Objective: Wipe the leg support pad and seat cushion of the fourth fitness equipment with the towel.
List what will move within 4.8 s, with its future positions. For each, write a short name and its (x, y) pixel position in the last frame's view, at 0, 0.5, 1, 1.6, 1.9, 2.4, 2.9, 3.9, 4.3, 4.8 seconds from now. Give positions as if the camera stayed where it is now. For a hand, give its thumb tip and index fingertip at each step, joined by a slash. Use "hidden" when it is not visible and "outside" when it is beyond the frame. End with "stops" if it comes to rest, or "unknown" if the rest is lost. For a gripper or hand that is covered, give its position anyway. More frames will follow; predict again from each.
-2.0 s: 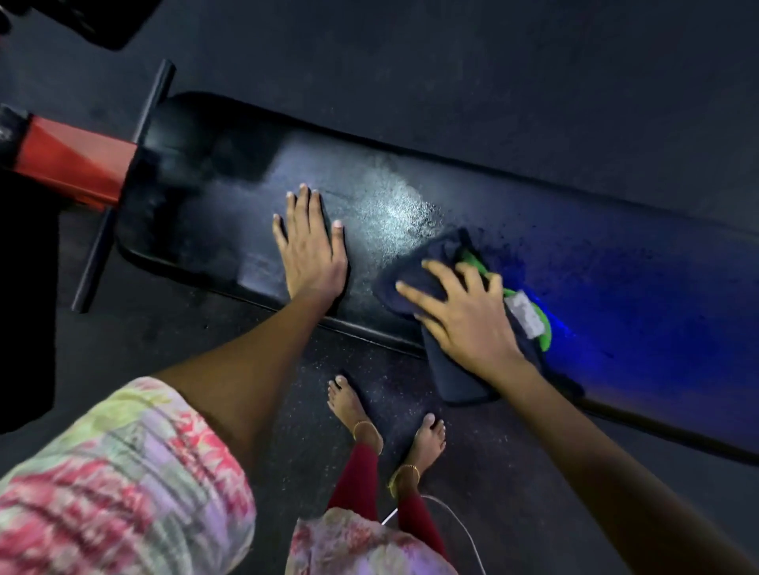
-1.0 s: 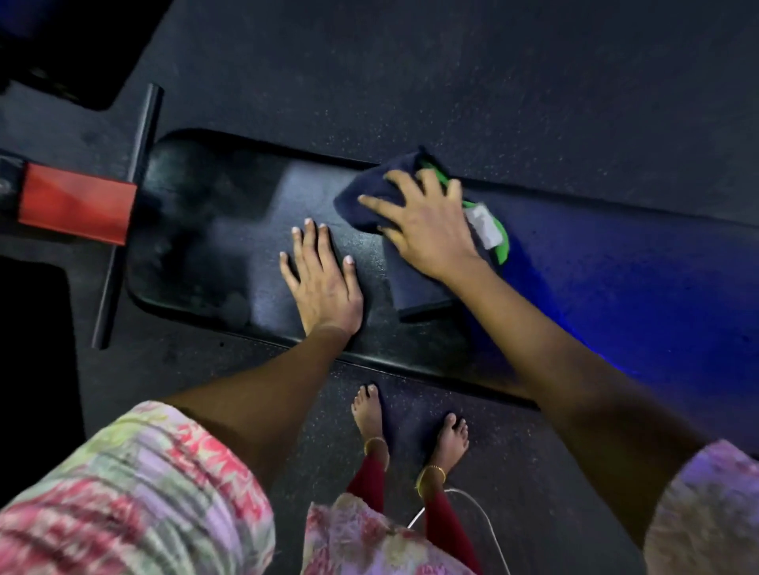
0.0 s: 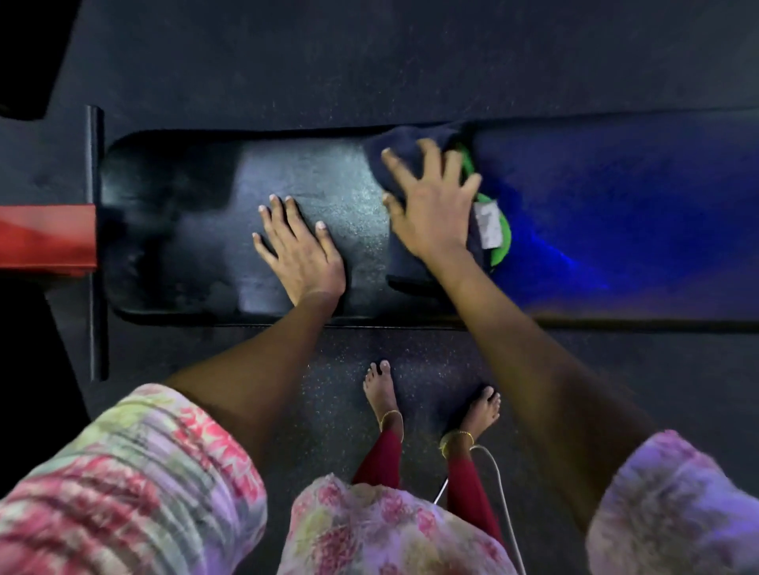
dark blue towel with green trim: (436, 206) (476, 246) (534, 291) (610, 276) (558, 216) (564, 161) (544, 199) (634, 302) (661, 276) (679, 194)
left hand: (314, 225)/(282, 200) (311, 224)/(280, 201) (418, 197)/(383, 162) (460, 203)/(441, 163) (458, 204)/(438, 164) (460, 203)/(430, 167) (455, 204)/(429, 166) (517, 199)/(490, 158) (554, 200)/(523, 163) (551, 199)/(523, 165)
right hand: (394, 204)/(389, 159) (436, 237)/(428, 189) (495, 308)/(480, 267) (576, 278)/(542, 245) (519, 211)/(505, 167) (527, 133)/(528, 92) (502, 191)/(499, 141) (597, 320)/(567, 283) (620, 272)/(605, 231) (643, 189)/(637, 142)

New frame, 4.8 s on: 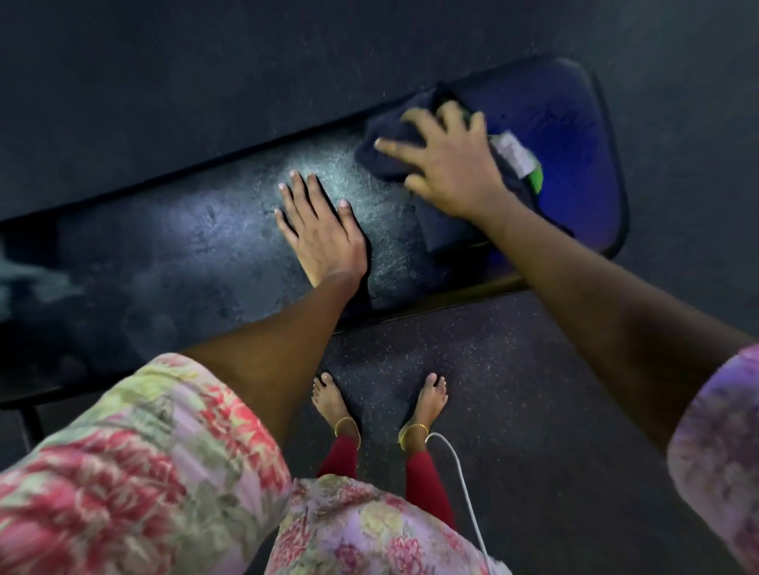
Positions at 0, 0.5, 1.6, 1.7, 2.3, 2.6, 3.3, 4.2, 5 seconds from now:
dark blue towel with green trim: (451, 166) (438, 143) (489, 219) (473, 244) (583, 252) (585, 245) (581, 137) (570, 108) (595, 201)
left hand: (336, 201)/(305, 175) (335, 201)/(304, 174) (337, 202)/(304, 176) (334, 202)/(301, 176) (455, 179)/(432, 139) stops
right hand: (416, 170)/(397, 128) (392, 128)/(381, 87) (448, 222)/(433, 181) (429, 249)/(409, 214) (552, 244)/(535, 206) (552, 244)/(534, 204) (547, 120)/(540, 76) (546, 73)/(551, 35) (586, 151)/(622, 113)

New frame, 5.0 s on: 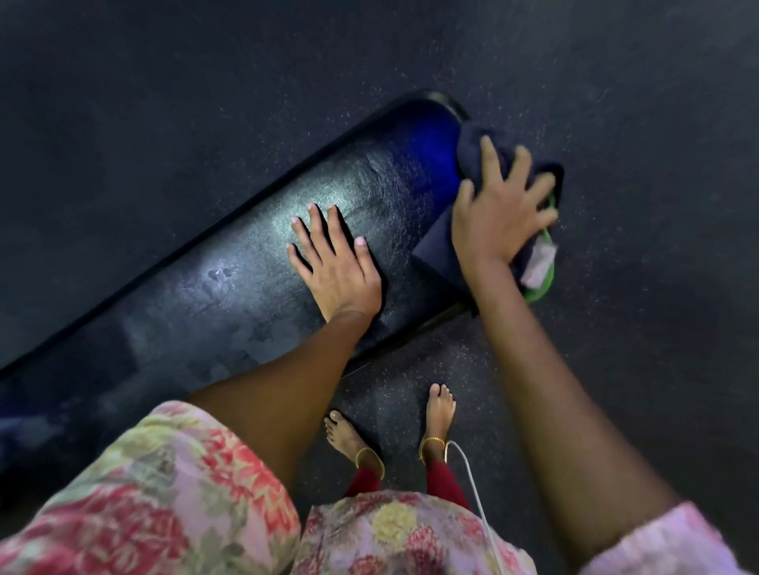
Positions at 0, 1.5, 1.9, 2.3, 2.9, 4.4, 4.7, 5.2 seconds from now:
dark blue towel with green trim: (492, 219) (439, 320) (463, 336) (472, 324) (444, 341) (241, 431) (232, 438) (184, 460)
left hand: (354, 237)/(324, 206) (328, 337)/(324, 307) (277, 418)/(242, 374) (276, 416)/(232, 375) (252, 421)/(232, 380) (122, 501)/(101, 477) (106, 517)/(73, 499) (43, 534)/(25, 524)
right hand: (467, 177)/(489, 132) (415, 308)/(419, 267) (457, 338)/(415, 340) (456, 343)/(417, 341) (425, 358)/(392, 355) (239, 438)/(202, 456) (222, 447)/(188, 465) (173, 476)/(142, 488)

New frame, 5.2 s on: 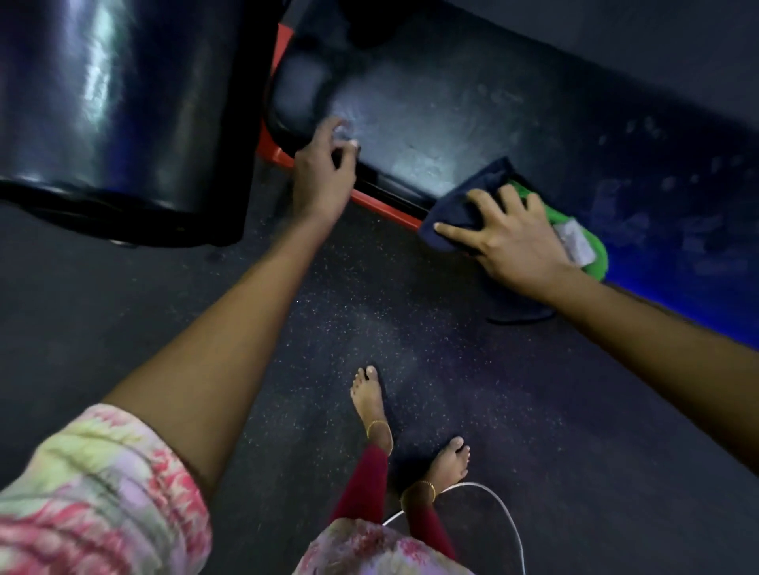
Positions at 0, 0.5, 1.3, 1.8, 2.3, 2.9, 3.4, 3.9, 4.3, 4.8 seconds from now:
dark blue towel with green trim: (512, 239) (470, 220) (344, 129) (365, 69) (385, 15) (495, 41) (541, 55) (636, 105) (746, 149) outside
left hand: (347, 143)/(342, 118) (312, 138)/(298, 124) unknown
right hand: (469, 238)/(437, 214) (435, 233)/(403, 202) (295, 117)/(265, 94) unknown

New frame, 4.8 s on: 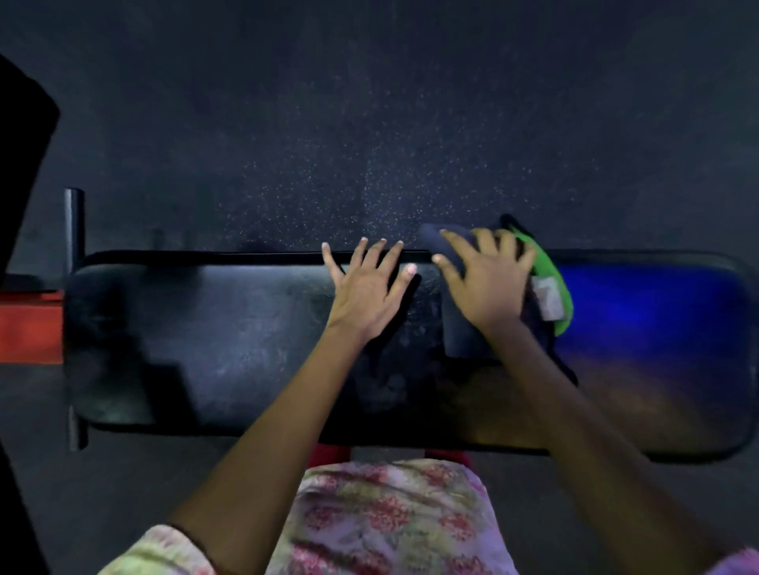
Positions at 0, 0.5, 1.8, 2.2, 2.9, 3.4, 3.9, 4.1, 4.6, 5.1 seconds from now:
dark blue towel with green trim: (498, 292) (578, 293) (668, 343) (653, 317) (541, 357) (487, 378) (432, 352) (460, 348) (400, 342) (357, 351)
left hand: (411, 263)/(399, 239) (488, 263)/(464, 237) (615, 282)/(596, 239) (567, 307)/(561, 257) (439, 358)/(417, 298) (408, 351)/(392, 299) (344, 356)/(328, 312) (315, 353)/(299, 308) (263, 356)/(251, 316) (210, 356)/(206, 321)
right hand: (441, 255)/(452, 235) (522, 254)/(527, 230) (631, 318)/(662, 289) (613, 281)/(648, 245) (496, 347)/(499, 304) (454, 379)/(442, 337) (394, 350)/(385, 308) (427, 337)/(419, 294) (370, 348)/(346, 310) (330, 361)/(302, 326)

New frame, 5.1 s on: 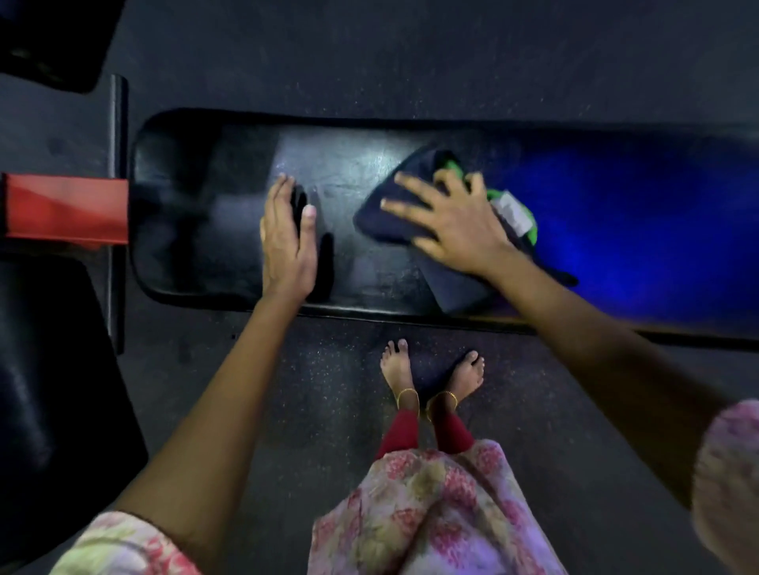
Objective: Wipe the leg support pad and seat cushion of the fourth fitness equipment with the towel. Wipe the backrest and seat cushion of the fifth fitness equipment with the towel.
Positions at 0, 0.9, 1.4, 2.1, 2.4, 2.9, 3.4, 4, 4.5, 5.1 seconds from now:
dark blue towel with green trim: (448, 228) (527, 320) (660, 297) hidden hidden hidden hidden hidden hidden hidden
left hand: (304, 206)/(291, 182) (456, 276)/(453, 273) (679, 276)/(709, 297) unknown
right hand: (415, 240)/(391, 197) (507, 297)/(519, 255) outside/(702, 239) unknown

